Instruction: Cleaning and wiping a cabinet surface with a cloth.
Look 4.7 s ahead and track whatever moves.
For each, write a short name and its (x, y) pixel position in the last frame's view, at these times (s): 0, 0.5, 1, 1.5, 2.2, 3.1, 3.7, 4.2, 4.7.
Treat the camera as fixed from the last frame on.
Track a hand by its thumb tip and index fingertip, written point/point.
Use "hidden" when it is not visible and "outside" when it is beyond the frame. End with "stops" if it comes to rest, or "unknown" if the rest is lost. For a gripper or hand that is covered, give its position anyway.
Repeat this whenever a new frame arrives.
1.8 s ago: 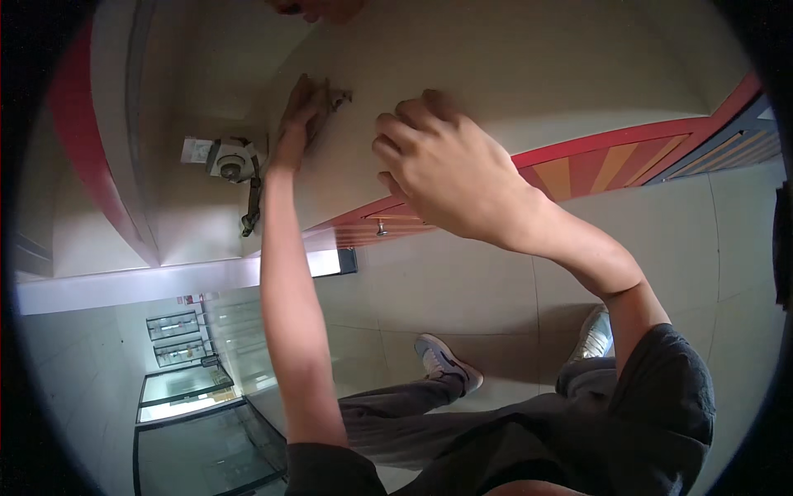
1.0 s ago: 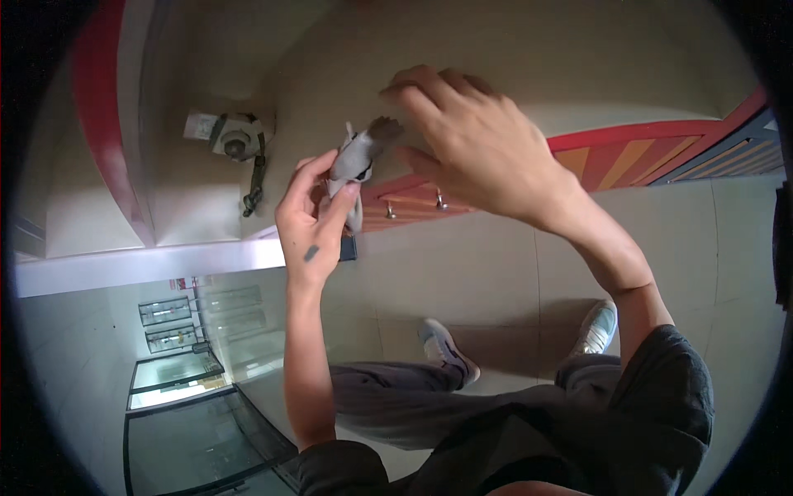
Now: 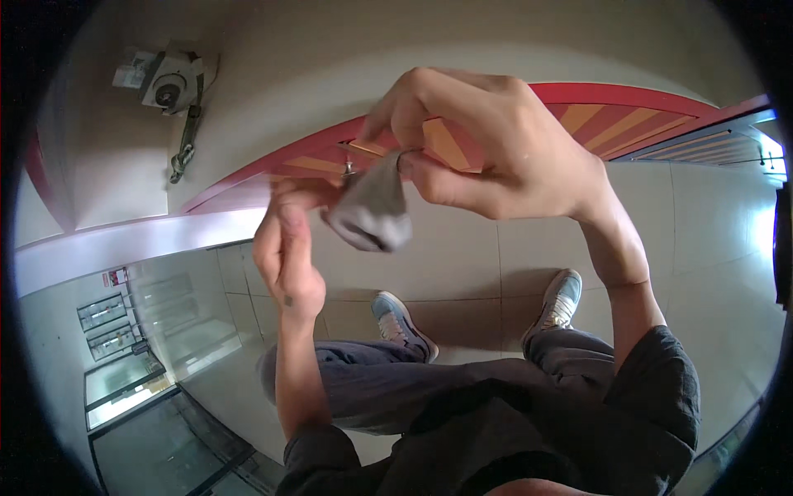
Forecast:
grey cloth: (372, 211) (342, 273) (445, 177) (455, 141) (387, 98) (290, 230) (315, 227) (364, 102) (392, 118)
left hand: (299, 208)/(332, 198) (368, 279)/(351, 237) (447, 303)/(455, 273) (421, 271)/(447, 237) (406, 202)/(368, 159) (294, 239)/(285, 212) (280, 220)/(285, 224) (360, 186)/(369, 200) (422, 194)/(431, 191)
right hand: (419, 165)/(420, 151) (375, 223)/(364, 215) (441, 76)/(449, 37) outside (434, 51)/(430, 3) (342, 257)/(290, 203) (324, 222)/(329, 230) (415, 33)/(395, 2) (430, 28)/(439, 20)

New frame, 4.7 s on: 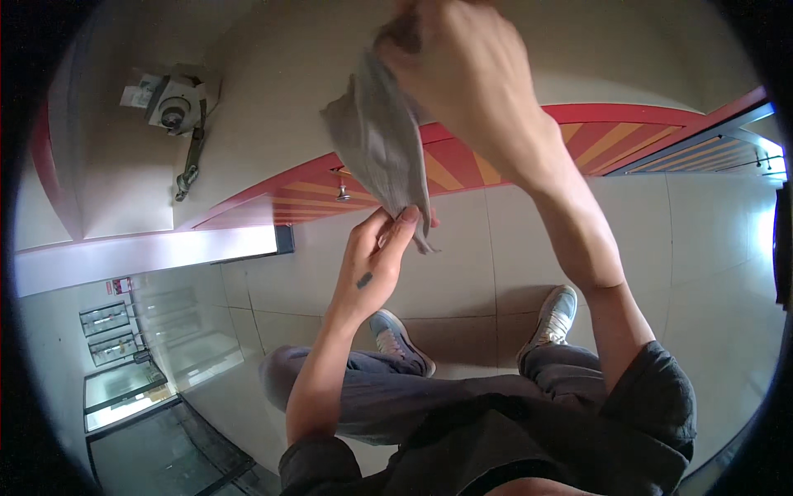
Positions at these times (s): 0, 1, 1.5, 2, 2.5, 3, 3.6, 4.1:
grey cloth: (382, 146) (360, 145) (349, 141) (347, 141) (343, 139) (342, 138) (335, 136) (335, 132)
left hand: (412, 217)/(423, 214) (389, 207)/(390, 198) (407, 219)/(392, 207) (385, 193)/(386, 192) (389, 189)/(395, 183) (414, 187)/(415, 189) (418, 181)/(422, 181) (415, 183)/(421, 179)
right hand: (414, 60)/(423, 50) (357, 44)/(353, 29) (368, 116)/(362, 105) (354, 109)/(362, 101) (352, 114)/(350, 103) (351, 116)/(349, 106) (353, 123)/(354, 111) (353, 121)/(356, 113)

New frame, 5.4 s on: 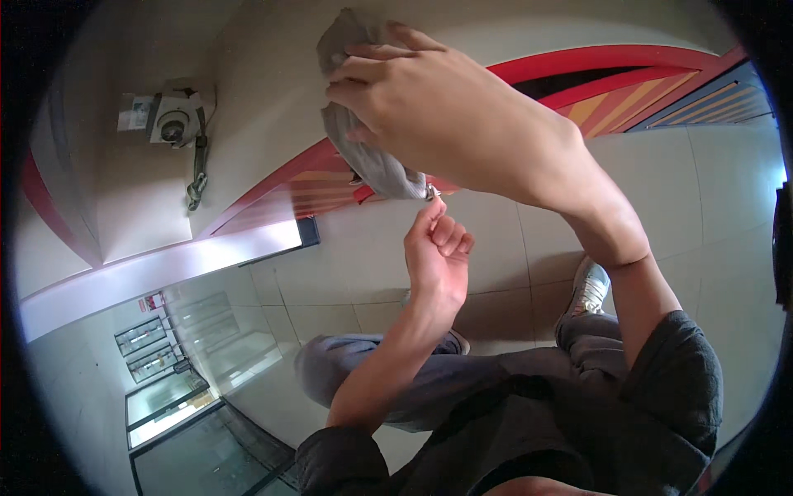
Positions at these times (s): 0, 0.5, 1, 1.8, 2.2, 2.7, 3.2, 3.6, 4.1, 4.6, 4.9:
grey cloth: (353, 143) (376, 165) (374, 171) (371, 179) (355, 172) (384, 176) (380, 175) (338, 145) (425, 167) (348, 252) (346, 232)
red and orange striped cabinet door: (582, 109) (581, 121) (519, 136) (517, 111) stops
left hand: (434, 204)/(438, 208) (434, 220)/(441, 217) (418, 229)/(417, 236) (374, 216)/(379, 205) (370, 203)/(366, 189) (362, 199)/(359, 183) (368, 212)/(370, 195) (463, 235)/(465, 209) (464, 232)/(463, 198) (334, 240)/(350, 234) (324, 187)/(342, 200)
right hand: (378, 112)/(366, 98) (348, 131)/(333, 125) (364, 208)/(359, 202) (394, 168)/(380, 162) (364, 165)/(358, 157) (436, 155)/(439, 149) (414, 155)/(421, 149) (344, 151)/(341, 156) (369, 53)/(360, 63) (383, 253)/(371, 242) (410, 289)/(394, 273)

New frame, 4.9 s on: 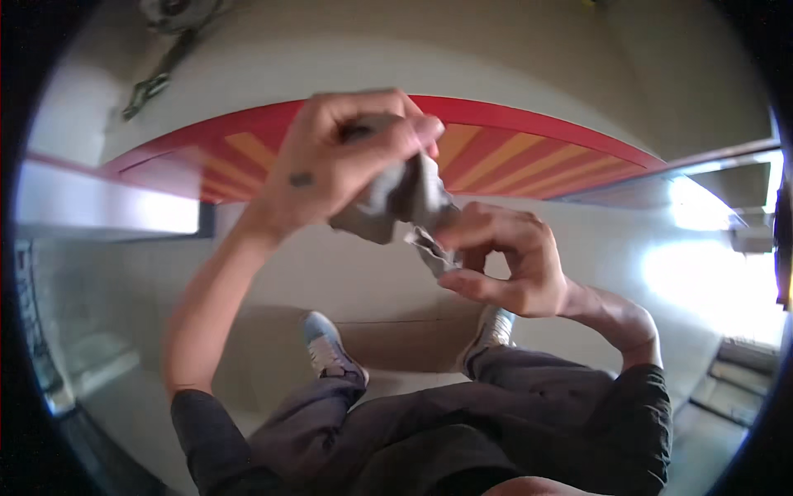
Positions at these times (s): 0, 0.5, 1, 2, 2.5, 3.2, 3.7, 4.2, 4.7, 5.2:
grey cloth: (403, 198) (509, 241) (534, 224) (530, 237) (530, 220) (504, 197) (445, 243) (470, 234) (398, 126) (399, 108)
left hand: (428, 136)/(416, 161) (490, 231)/(504, 226) (520, 226)/(531, 219) (509, 258)/(522, 245) (499, 241)/(520, 218) (494, 231)/(508, 159) (428, 251)/(432, 217) (381, 269)/(401, 254) (428, 168)/(449, 165) (436, 173)/(467, 163)
right hand: (446, 280)/(442, 258) (568, 181)/(557, 178) (574, 147)/(567, 150) (543, 172)/(547, 164) (608, 167)/(614, 154) (529, 220)/(528, 195) (518, 267)/(502, 254) (583, 207)/(564, 197) (385, 34)/(407, 4) (339, 21)/outside

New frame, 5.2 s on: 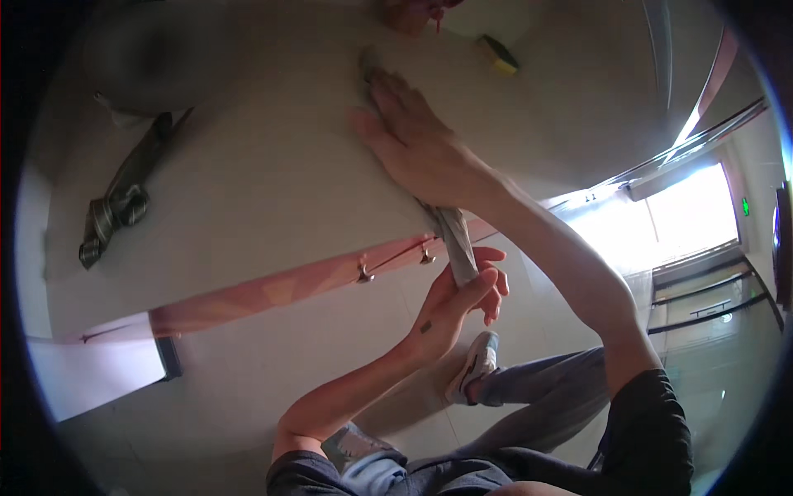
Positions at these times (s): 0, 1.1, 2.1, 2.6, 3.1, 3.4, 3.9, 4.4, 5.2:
grey cloth: (449, 226) (407, 98) (556, 147) (493, 183) (454, 270) (488, 315) (442, 331) (430, 341) (383, 265)
left hand: (493, 275)/(503, 259) (488, 297)/(502, 305) (457, 333)/(475, 341) (466, 329)/(482, 335) (450, 303)/(447, 282) (470, 336)/(473, 319) (423, 345)/(425, 327) (391, 355)/(403, 342) (348, 282)/(347, 279)
right hand: (360, 125)/(382, 81) (332, 43)/(330, 23) (554, 161)/(556, 139) (502, 233)/(492, 165) (479, 298)/(475, 280) (490, 317)/(487, 303) (471, 319)/(473, 310) (457, 342)/(460, 335) (413, 266)/(423, 263)

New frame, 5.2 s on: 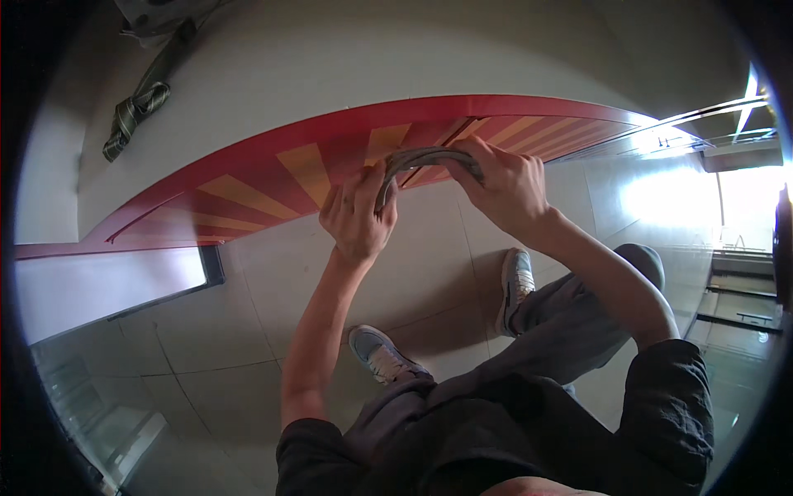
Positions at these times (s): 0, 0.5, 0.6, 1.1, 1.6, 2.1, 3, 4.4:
grey cloth: (424, 157) (407, 172) (408, 178) (405, 181) (395, 176) (499, 39) (545, 79) (641, 110)
red and orange striped cabinet door: (539, 136) (528, 142) (531, 146) (528, 148) (516, 139) stops
red and orange striped cabinet door: (297, 181) (305, 184) (308, 186) (304, 187) (270, 189) stops
left hand: (385, 175)/(382, 169) (397, 198)/(390, 190) (397, 202)/(393, 195) (395, 202)/(389, 196) (372, 199)/(367, 186) (437, 52)/(459, 31) (504, 53)/(524, 44) (471, 42)/(458, 30)
right hand: (456, 161)/(468, 161) (429, 205)/(442, 202) (432, 209)/(444, 206) (433, 209)/(442, 205) (437, 207)/(435, 189) (548, 53)/(539, 26) (535, 132)/(562, 85) (647, 108)/(644, 102)

